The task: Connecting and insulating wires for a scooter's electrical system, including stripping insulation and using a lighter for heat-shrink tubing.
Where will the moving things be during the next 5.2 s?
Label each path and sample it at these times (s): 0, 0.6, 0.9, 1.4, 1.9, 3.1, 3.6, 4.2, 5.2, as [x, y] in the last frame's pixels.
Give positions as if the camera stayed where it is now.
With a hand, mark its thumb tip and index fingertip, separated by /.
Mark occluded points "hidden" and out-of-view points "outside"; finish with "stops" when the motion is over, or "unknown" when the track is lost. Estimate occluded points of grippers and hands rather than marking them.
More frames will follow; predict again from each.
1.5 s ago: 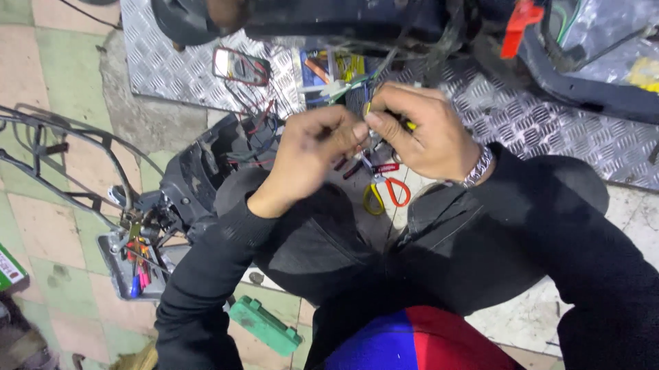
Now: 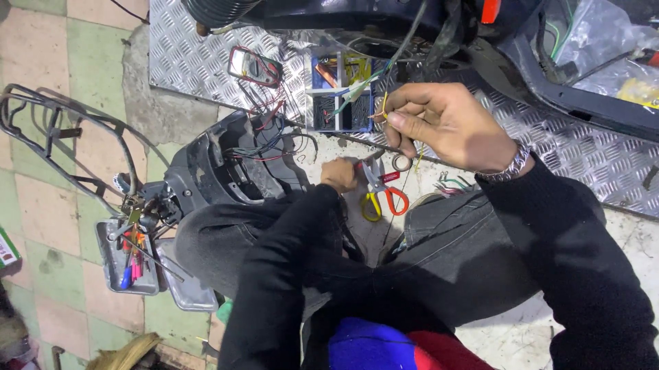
red-handled pliers: [358, 169] [323, 160] [342, 157] [349, 159] [346, 159] [338, 167] [336, 175] [335, 173] [326, 177]
yellow heat-shrink tube: hidden hidden hidden hidden hidden [440, 177] hidden hidden [407, 160]
grey cable with thin yellow wire: [385, 103] [419, 134] [418, 142] [418, 143] [417, 145] [409, 141] stops
left hand: [351, 177]/[343, 174] [292, 173]/[288, 159] [300, 148]/[301, 137] [315, 151]/[311, 142] [298, 144]/[302, 122] [304, 164]/[304, 155] [299, 175]/[300, 165] [302, 174]/[301, 170] [315, 185]/[303, 182]
right hand: [393, 124]/[383, 124] [425, 151]/[405, 161] [427, 157]/[406, 167] [428, 159]/[405, 172] [419, 165]/[413, 173] [418, 157]/[404, 159] [413, 157]/[396, 158] [413, 156]/[394, 158] [415, 160]/[399, 164]

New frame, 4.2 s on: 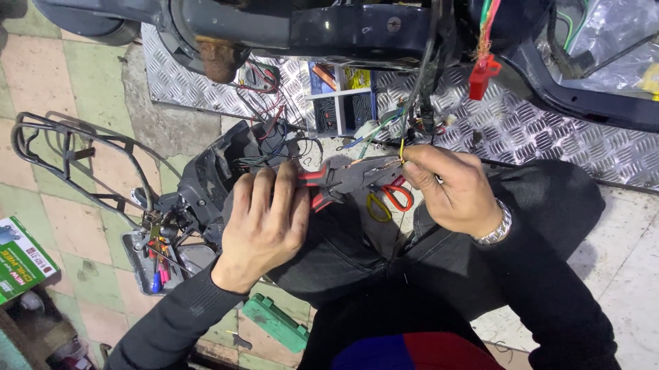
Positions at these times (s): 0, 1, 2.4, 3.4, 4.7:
red-handled pliers: [335, 180] [330, 180] hidden hidden [295, 169]
scissors with yellow and orange handles: [385, 196] [385, 196] [385, 196] [385, 196] [377, 218]
yellow heat-shrink tube: hidden [407, 162] hidden [407, 148] [355, 157]
grey cable with thin yellow wire: [402, 148] [405, 144] [421, 137] [405, 131] [344, 121]
left hand: [299, 187]/[299, 181] [322, 186]/[310, 184] [418, 157]/[417, 145] [406, 160]/[406, 134] [335, 138]/[359, 131]
right hand: [412, 157]/[393, 161] [414, 162]/[399, 166] [426, 153]/[419, 183] [416, 152]/[397, 165] [371, 216]/[381, 204]

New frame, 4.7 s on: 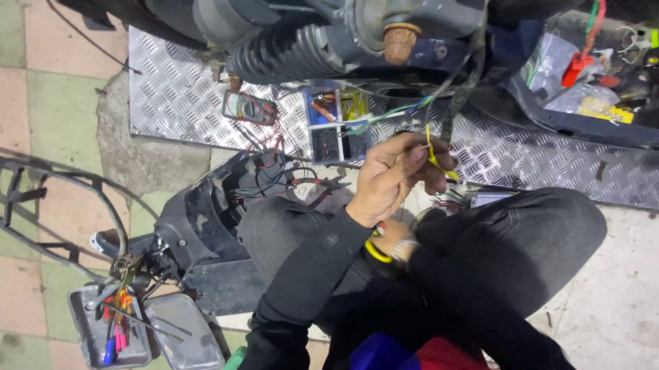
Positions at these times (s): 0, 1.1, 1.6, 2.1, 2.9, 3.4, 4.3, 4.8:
scissors with yellow and orange handles: [377, 243] [488, 200] [482, 213] [376, 227] [412, 214] stops
yellow heat-shrink tube: [439, 165] hidden hidden [452, 163] [455, 172] stops
grey cable with thin yellow wire: [428, 136] [464, 142] [453, 145] [431, 139] [452, 147] [452, 147] [447, 153] [449, 153]
left hand: [419, 150]/[441, 144] [477, 160]/[471, 155] [461, 164]/[458, 152] [440, 160]/[443, 139] [462, 161]/[456, 147] [459, 150]/[454, 147] [459, 177]/[448, 174] [459, 172]/[453, 169]
right hand: [375, 240]/[380, 228] [471, 197]/[498, 178] [459, 205]/[491, 192] [373, 226]/[377, 222] [457, 178]/[454, 198] [454, 179]/[449, 181] [447, 186]/[449, 198] [457, 193]/[454, 212]

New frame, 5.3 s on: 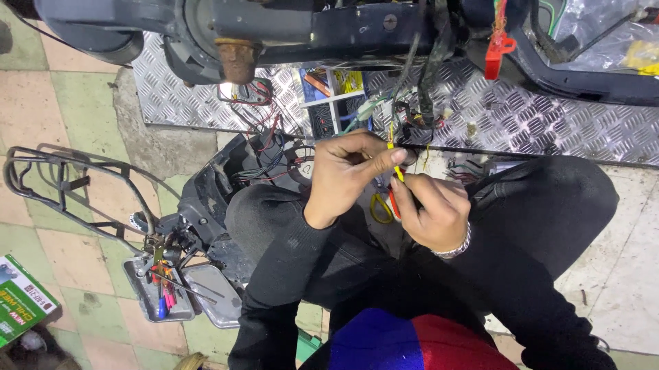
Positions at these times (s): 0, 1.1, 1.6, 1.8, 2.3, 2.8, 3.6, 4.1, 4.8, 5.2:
red lighter: hidden hidden hidden hidden hidden hidden hidden [391, 182] [358, 121] [357, 118]
yellow heat-shrink tube: [394, 159] [396, 154] [395, 151] [390, 144] [393, 140] [391, 136] [314, 120] [309, 114] [309, 111] [301, 120]
grey cable with thin yellow wire: [391, 134] [396, 131] [396, 128] [393, 122] [395, 118] [392, 115] [305, 135] [300, 137] [318, 90] [309, 99]
left hand: [401, 158]/[392, 156] [400, 161]/[397, 150] [400, 155]/[398, 147] [396, 145]/[395, 135] [397, 148]/[395, 141] [396, 152]/[393, 146] [304, 144]/[304, 133] [301, 147]/[298, 137] [300, 151]/[297, 150] [293, 157]/[291, 163]
right hand: [395, 176]/[400, 185] [394, 178]/[399, 193] [392, 181]/[398, 202] [391, 181]/[397, 203] [391, 180]/[395, 203] [389, 177]/[392, 201] [388, 196]/[391, 195] [385, 180]/[400, 182] [362, 148]/[355, 115] [330, 118]/[353, 128]

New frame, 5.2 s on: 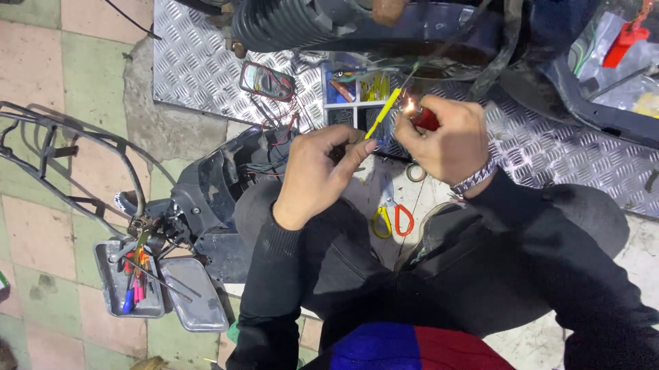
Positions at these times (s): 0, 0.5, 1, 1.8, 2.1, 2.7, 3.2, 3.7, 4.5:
red lighter: [423, 117] [414, 115] [416, 115] [417, 114] [409, 124] [406, 130] [405, 133] [402, 137] [414, 115]
left hand: [373, 144]/[364, 151] [373, 144]/[365, 154] [373, 142]/[372, 151] [369, 142]/[374, 160] [367, 141]/[373, 162] [373, 144]/[371, 163] [374, 148]/[364, 155] [374, 147]/[361, 152] [372, 146]/[368, 150]
right hand: [395, 113]/[417, 127] [390, 111]/[418, 130] [394, 111]/[413, 121] [393, 111]/[412, 116] [390, 124]/[409, 127] [387, 134]/[404, 129] [387, 140]/[406, 134] [384, 138]/[404, 136] [395, 115]/[416, 121]

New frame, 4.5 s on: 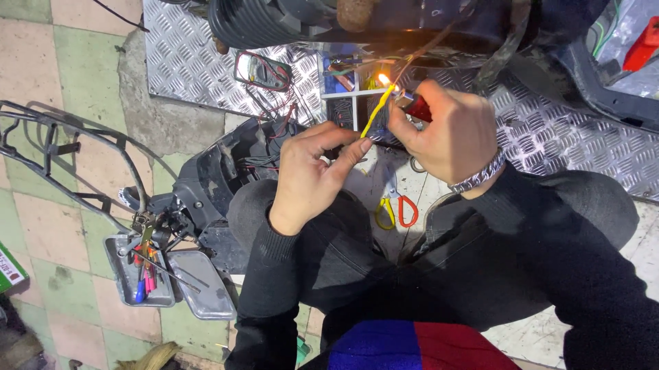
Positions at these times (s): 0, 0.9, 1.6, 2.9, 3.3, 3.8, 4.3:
red lighter: [415, 106] [413, 107] [403, 119] [470, 84] [461, 100] [387, 207] hidden
yellow heat-shrink tube: [380, 105] [385, 105] [379, 105] [442, 115] [411, 129] [367, 82] [367, 82]
grey cable with thin yellow wire: [396, 82] [399, 83] [395, 81] [449, 75] [413, 95] [377, 57] [377, 57]
left hand: [367, 142]/[364, 146] [370, 139]/[369, 165] [369, 139]/[359, 157] [447, 124]/[441, 100] [420, 142]/[394, 131] [368, 164]/[345, 145] [426, 205]/[403, 182]
right hand: [394, 106]/[417, 112] [390, 109]/[415, 116] [386, 127]/[413, 125] [428, 79]/[424, 83] [431, 99]/[422, 103] [392, 215]/[395, 214] [416, 170]/[417, 165]

